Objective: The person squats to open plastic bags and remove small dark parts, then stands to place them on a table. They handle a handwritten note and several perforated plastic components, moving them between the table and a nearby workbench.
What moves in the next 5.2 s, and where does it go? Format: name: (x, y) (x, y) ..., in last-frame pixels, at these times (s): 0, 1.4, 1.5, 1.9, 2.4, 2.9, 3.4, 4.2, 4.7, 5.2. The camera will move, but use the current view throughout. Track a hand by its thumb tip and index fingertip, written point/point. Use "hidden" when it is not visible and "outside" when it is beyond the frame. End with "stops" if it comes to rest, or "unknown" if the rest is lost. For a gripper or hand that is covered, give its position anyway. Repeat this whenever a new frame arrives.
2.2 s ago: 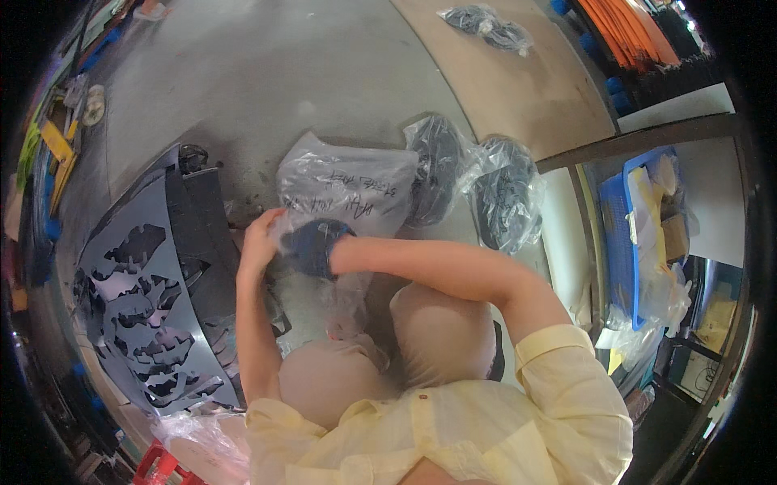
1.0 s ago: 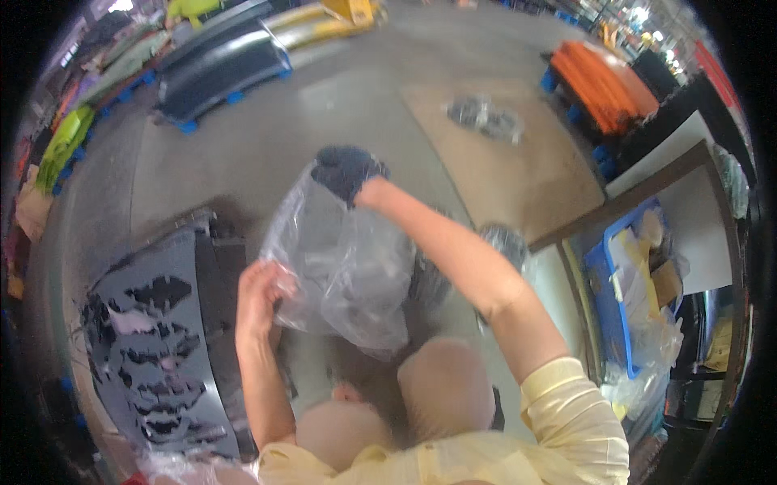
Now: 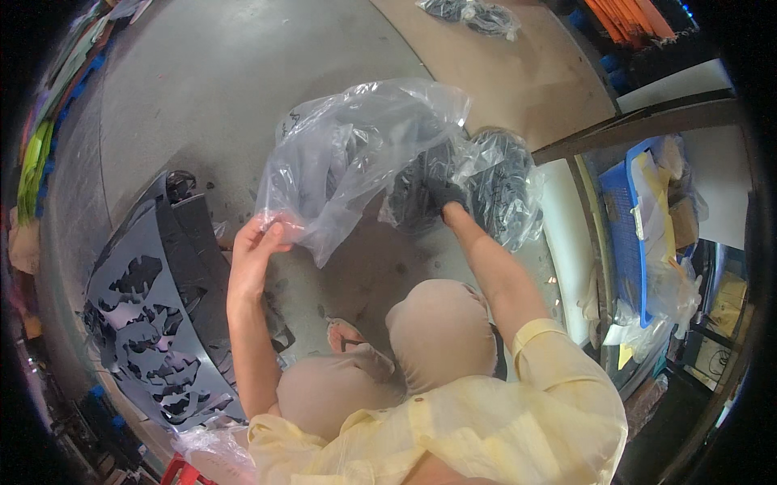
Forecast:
large clear plastic bag with black writing: (346, 158) (336, 168) (318, 172) (316, 170) (348, 175) (361, 173) (355, 176) (332, 176) (350, 177) (356, 174)
plastic-wrapped bundle of dark parts: (421, 188) (450, 196) (412, 183) (332, 161) (367, 176) (367, 176) (367, 176) hidden hidden hidden
plastic-wrapped bundle of dark parts: (500, 188) (500, 188) (500, 188) (500, 188) (500, 188) (491, 189) (492, 195) (349, 165) (365, 183) hidden
left hand: (278, 222)/(286, 217) (359, 222)/(364, 202) (353, 217)/(357, 197) (331, 232)/(349, 221) (327, 222)/(344, 212) (335, 212)/(349, 202) (356, 229)/(365, 211) (325, 252)/(325, 220) (347, 250)/(351, 222) (342, 249)/(348, 222)
right hand: (435, 177)/(428, 187) (493, 184)/(492, 180) (443, 141)/(436, 142) (357, 102)/(340, 103) (475, 188)/(473, 188) (496, 199)/(505, 199) (503, 204)/(517, 197) (369, 130)/(359, 127) (400, 187)/(392, 185) (482, 182)/(472, 182)

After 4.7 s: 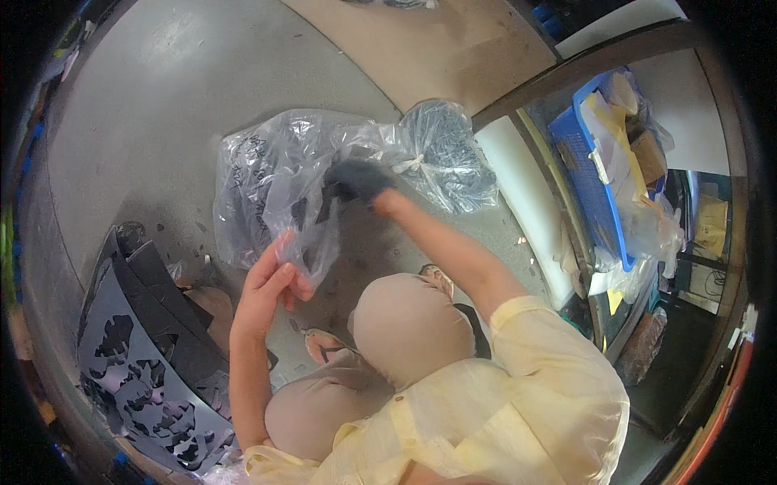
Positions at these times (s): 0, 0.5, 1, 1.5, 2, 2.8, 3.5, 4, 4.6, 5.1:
small knotted bag of dark parts: (446, 155) (446, 150) (449, 214) (443, 224) (428, 212) (439, 202) (418, 207) (377, 221) (442, 185) (406, 224)
left hand: (290, 266)/(290, 235) (286, 266)/(288, 236) (296, 262)/(303, 239) (303, 278)/(312, 251) (304, 278)/(316, 254) (298, 267)/(307, 247) (295, 245)/(271, 221) (326, 225)/(325, 221) (341, 244)/(321, 206) (336, 249)/(344, 234)
right hand: (339, 183)/(331, 183) (427, 158)/(417, 160) (474, 246)/(476, 244) (466, 230)/(465, 234) (460, 212)/(452, 212) (472, 193)/(467, 193) (449, 189)/(443, 190) (422, 194)/(416, 195) (461, 179)/(455, 179) (440, 187)/(432, 187)

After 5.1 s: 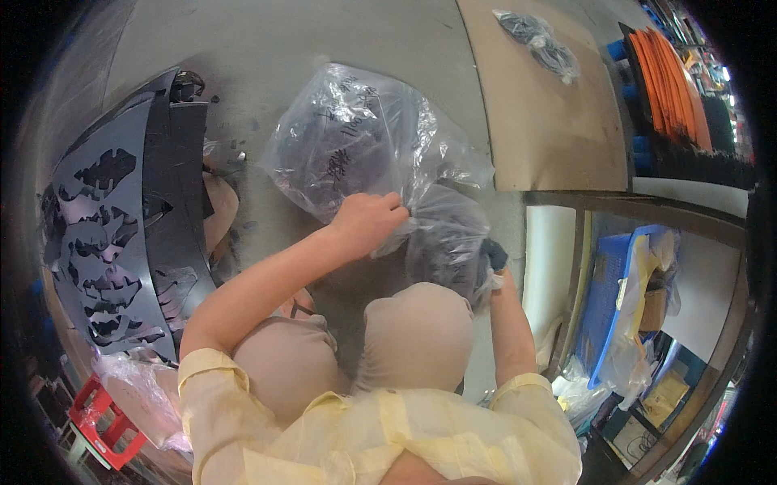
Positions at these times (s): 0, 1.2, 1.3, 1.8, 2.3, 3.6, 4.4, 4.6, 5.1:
large clear plastic bag with black writing: (358, 145) (323, 139) (323, 139) (326, 142) (336, 142) (446, 217) stops
small knotted bag of dark parts: (447, 242) (372, 162) (365, 160) (367, 158) hidden hidden hidden hidden hidden
white handwritten note: hidden hidden hidden hidden hidden (638, 264) (567, 193) (540, 173) (579, 148)
left hand: (383, 226)/(398, 218) (391, 240)/(400, 236) (391, 240)/(399, 236) (390, 237)/(394, 233) (387, 233)/(389, 228) (390, 152)/(405, 145) (571, 146)/(573, 126) (530, 133)/(523, 123) (556, 116)/(542, 113)
right hand: (492, 230)/(483, 226) (383, 141)/(380, 142) (381, 145)/(378, 147) (386, 154)/(384, 155) (389, 165)/(386, 165) (646, 276)/(651, 269) (604, 184)/(605, 170) (569, 134)/(562, 119) (612, 159)/(626, 143)

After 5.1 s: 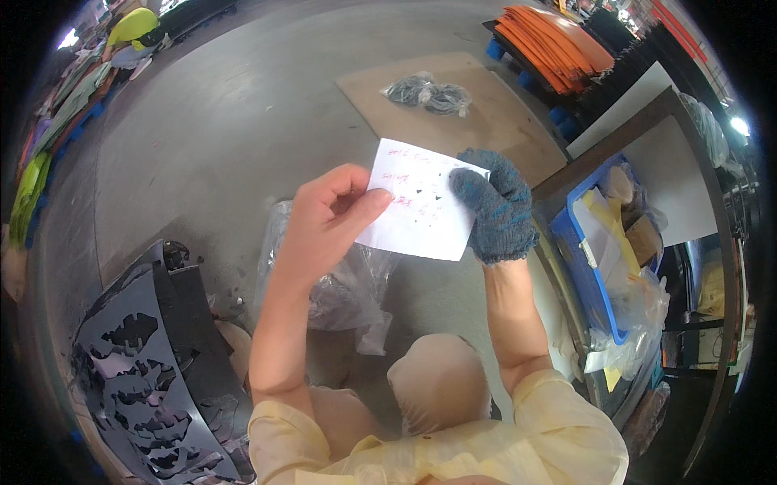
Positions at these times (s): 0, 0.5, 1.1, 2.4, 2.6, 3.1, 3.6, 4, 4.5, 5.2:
white handwritten note: (419, 200) (422, 211) (412, 235) (406, 231) (402, 227) (398, 218) (396, 216) stops
left hand: (384, 197)/(381, 198) (380, 208)/(376, 211) (363, 214)/(382, 194) (358, 184)/(370, 202) (360, 186)/(368, 206) (361, 182)/(373, 200) (355, 179)/(372, 191) (355, 177)/(373, 185) (354, 174)/(376, 178) (352, 173)/(375, 178)
right hand: (454, 185)/(460, 165) (479, 183)/(474, 166) (477, 193)/(470, 172) (489, 194)/(483, 163) (495, 200)/(485, 162) (449, 202)/(468, 168) (449, 205)/(466, 170) (446, 206)/(463, 173) (445, 206)/(461, 174) (443, 206)/(457, 174)

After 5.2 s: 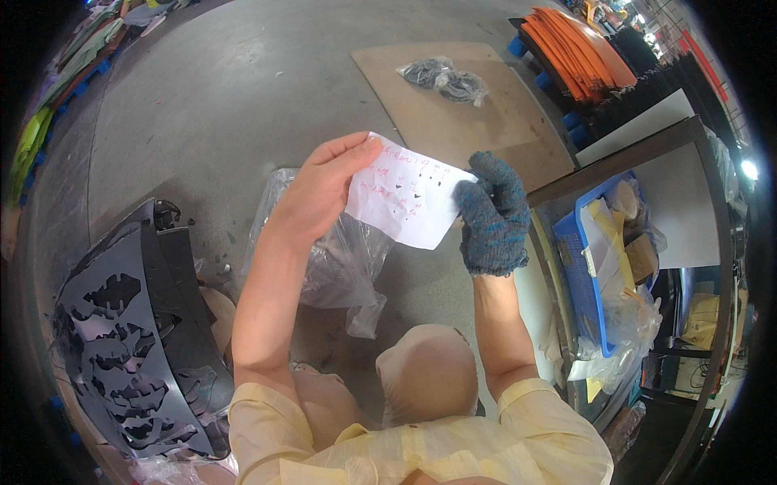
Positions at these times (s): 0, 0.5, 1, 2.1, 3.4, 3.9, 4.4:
large clear plastic bag with black writing: (340, 257) (340, 257) (340, 257) (340, 257) (340, 257) (319, 235) (308, 231)
white handwritten note: (407, 190) (406, 192) (405, 194) (408, 191) (606, 244) hidden hidden
left hand: (369, 140)/(393, 150) (372, 144)/(395, 149) (375, 144)/(395, 149) (376, 144)/(394, 152) (268, 121)/(282, 116) (376, 318)/(377, 309) (322, 280)/(308, 250)
right hand: (460, 190)/(478, 159) (461, 189)/(475, 161) (460, 189)/(473, 163) (464, 193)/(478, 166) (617, 260)/(615, 257) (466, 266)/(463, 256) (324, 253)/(327, 249)

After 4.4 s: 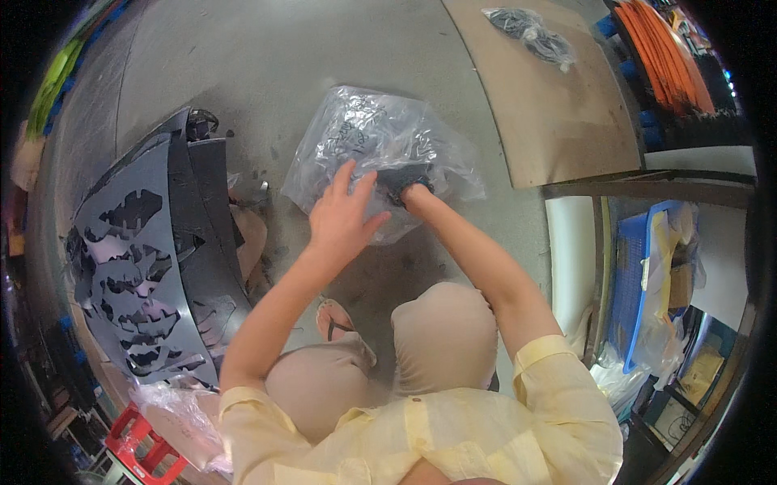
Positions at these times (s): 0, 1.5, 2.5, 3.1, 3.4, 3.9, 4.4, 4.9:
large clear plastic bag with black writing: (370, 158) (430, 177) (425, 184) (428, 181) (427, 180) (425, 177) (414, 170) (424, 173)
plastic-wrapped bundle of dark parts: hidden hidden (410, 195) (410, 195) (410, 195) (410, 195) (404, 190) (456, 197)
small knotted bag of dark parts: hidden (479, 250) (488, 245) (502, 238) (502, 238) (514, 229) stops
left hand: (377, 216)/(367, 180) (396, 190)/(392, 191) (369, 187)/(364, 190) (364, 184)/(360, 189) (361, 181)/(360, 189) (373, 181)/(371, 184) (363, 182)/(363, 188) (375, 197)/(372, 201)
right hand: (380, 184)/(383, 181) (510, 277)/(507, 280) (516, 251)/(511, 245) (537, 238)/(542, 236) (527, 255)/(537, 255) (497, 243)/(499, 230) (413, 174)/(409, 181) (477, 218)/(477, 205)

